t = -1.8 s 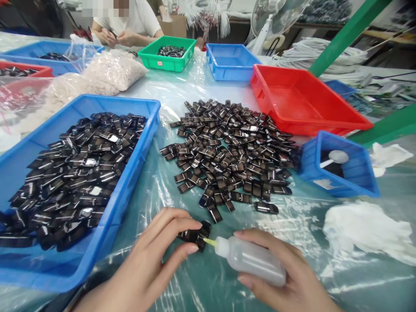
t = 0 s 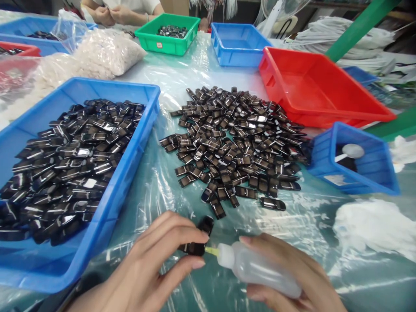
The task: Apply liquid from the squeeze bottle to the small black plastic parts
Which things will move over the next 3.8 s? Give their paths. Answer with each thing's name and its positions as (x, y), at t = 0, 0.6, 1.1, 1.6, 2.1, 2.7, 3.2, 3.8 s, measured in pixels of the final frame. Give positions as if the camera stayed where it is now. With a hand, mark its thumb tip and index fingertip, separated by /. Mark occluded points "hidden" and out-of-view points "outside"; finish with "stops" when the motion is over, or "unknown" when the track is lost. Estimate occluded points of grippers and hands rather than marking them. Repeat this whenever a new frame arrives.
translucent squeeze bottle with yellow nozzle: (260, 267) (259, 265) (262, 265) (263, 266) (258, 214) stops
small black plastic part: (193, 247) (195, 240) (195, 244) (194, 243) (176, 207) (169, 206) (183, 228) (194, 258)
left hand: (199, 256)/(208, 245) (193, 247)/(211, 224) (194, 252)/(207, 232) (195, 249)/(206, 230) (172, 208)/(185, 203) (173, 209)/(181, 196) (183, 232)/(196, 218) (193, 261)/(210, 244)
right hand: (247, 279)/(241, 245) (249, 282)/(241, 242) (252, 283)/(242, 242) (251, 277)/(244, 239) (256, 226)/(266, 202) (202, 218)/(189, 216) (215, 236)/(204, 240) (215, 265)/(218, 264)

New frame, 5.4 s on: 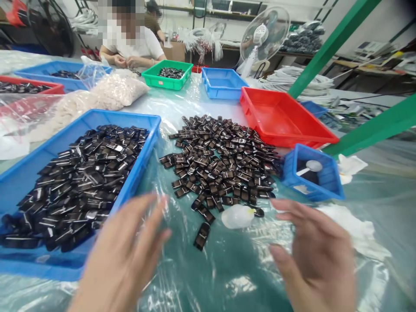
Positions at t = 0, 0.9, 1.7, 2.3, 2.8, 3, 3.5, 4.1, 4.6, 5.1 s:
translucent squeeze bottle with yellow nozzle: (238, 217) (236, 232) (245, 261) (242, 264) (244, 266) (243, 265) (242, 264) (245, 261) (244, 260) (242, 258)
small black plastic part: (202, 236) (188, 238) (182, 234) (187, 248) (187, 251) (187, 252) (186, 251) (189, 243) (189, 248) (189, 249)
left hand: (177, 241)/(182, 207) (195, 236)/(195, 250) (189, 241)/(196, 230) (194, 255)/(202, 245) (196, 261)/(202, 250) (197, 260)/(201, 250) (196, 259)/(200, 245) (184, 249)/(200, 230) (188, 255)/(200, 238) (188, 255)/(200, 241)
right hand: (266, 236)/(290, 204) (231, 243)/(232, 220) (236, 268)/(232, 239) (231, 281)/(226, 244) (235, 288)/(227, 246) (233, 287)/(226, 246) (232, 285)/(225, 244) (235, 280)/(228, 241) (236, 279)/(226, 241) (235, 279)/(225, 238)

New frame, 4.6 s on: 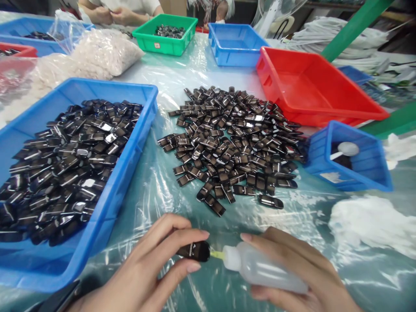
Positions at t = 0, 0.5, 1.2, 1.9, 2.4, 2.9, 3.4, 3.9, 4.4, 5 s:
translucent squeeze bottle with yellow nozzle: (265, 268) (264, 267) (264, 217) (263, 217) (263, 217) (263, 217) (259, 218) (256, 228) (264, 249) (260, 253)
small black plastic part: (195, 250) (195, 251) (180, 222) (196, 254) (206, 285) hidden hidden hidden hidden hidden
small black plastic part: (204, 192) (204, 192) (204, 192) (204, 192) (204, 192) (204, 192) (197, 197) (185, 237) (187, 219) (191, 228)
left hand: (193, 257)/(208, 239) (194, 259)/(208, 241) (182, 227)/(190, 211) (191, 260)/(214, 247) (204, 290)/(230, 272) (143, 223)/(157, 180) (197, 211)/(208, 200) (201, 228)/(197, 252) (188, 223)/(204, 210) (195, 234)/(207, 223)
right hand: (251, 285)/(240, 241) (250, 286)/(239, 239) (266, 231)/(281, 211) (221, 270)/(228, 274) (211, 291)/(215, 263) (354, 272)/(413, 252) (248, 223)/(250, 205) (246, 235)/(246, 210) (247, 258)/(252, 230) (246, 260)/(247, 233)

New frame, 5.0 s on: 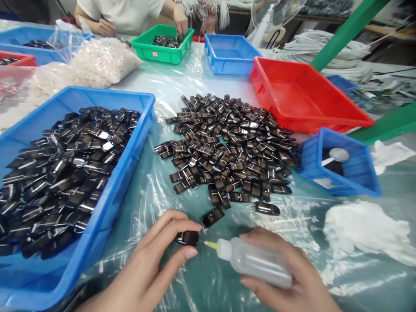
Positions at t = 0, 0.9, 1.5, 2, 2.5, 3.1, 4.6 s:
translucent squeeze bottle with yellow nozzle: (256, 262) (258, 265) (257, 265) (259, 265) (259, 269) (259, 269) (255, 217)
small black plastic part: (187, 237) (193, 252) (192, 250) (192, 249) (195, 260) (194, 261) (192, 247)
left hand: (191, 243)/(203, 232) (198, 261)/(208, 248) (199, 261)/(209, 240) (195, 259)/(208, 237) (198, 270)/(208, 252) (198, 267)/(209, 256) (189, 255)/(206, 234)
right hand: (242, 270)/(243, 242) (243, 288)/(241, 248) (244, 287)/(241, 246) (245, 286)/(243, 244) (248, 302)/(241, 250) (249, 297)/(242, 249) (211, 235)/(200, 231)

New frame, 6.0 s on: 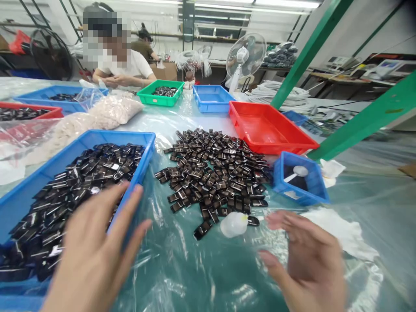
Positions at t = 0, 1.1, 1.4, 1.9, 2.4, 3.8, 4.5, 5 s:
translucent squeeze bottle with yellow nozzle: (234, 224) (245, 238) (244, 240) (243, 252) (240, 254) stops
small black plastic part: (203, 230) (182, 245) (186, 238) (182, 232) (187, 237) (188, 243) (190, 243) (191, 247)
left hand: (148, 232)/(157, 203) (193, 235)/(192, 256) (187, 234)/(197, 242) (187, 236)/(191, 228) (190, 241)/(199, 234) (194, 247)/(199, 240) (192, 247)/(203, 228) (193, 253)/(204, 235)
right hand: (256, 246)/(279, 219) (239, 240)/(233, 219) (235, 247)/(232, 223) (236, 256)/(228, 239) (235, 261)/(227, 239) (230, 263)/(225, 239) (232, 273)/(226, 237) (233, 270)/(226, 239)

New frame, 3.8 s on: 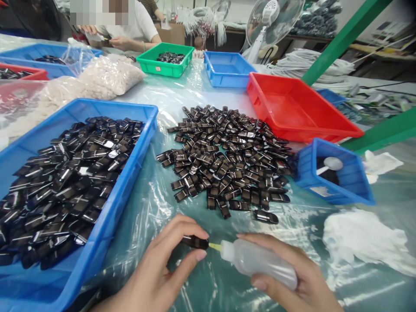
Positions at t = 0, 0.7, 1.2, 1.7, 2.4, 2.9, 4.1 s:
translucent squeeze bottle with yellow nozzle: (261, 263) (265, 266) (265, 268) (263, 265) (255, 225) stops
small black plastic part: (195, 242) (197, 243) (199, 249) (197, 246) (174, 220) (179, 232) hidden
left hand: (202, 246)/(208, 239) (199, 246)/(214, 226) (201, 253)/(215, 234) (200, 251)/(213, 232) (177, 219)/(188, 213) (181, 234)/(192, 222) (146, 218)/(151, 177)
right hand: (245, 269)/(241, 241) (247, 281)/(243, 240) (250, 281)/(244, 242) (248, 270)/(242, 241) (260, 244)/(271, 230) (199, 237)/(188, 243) unknown

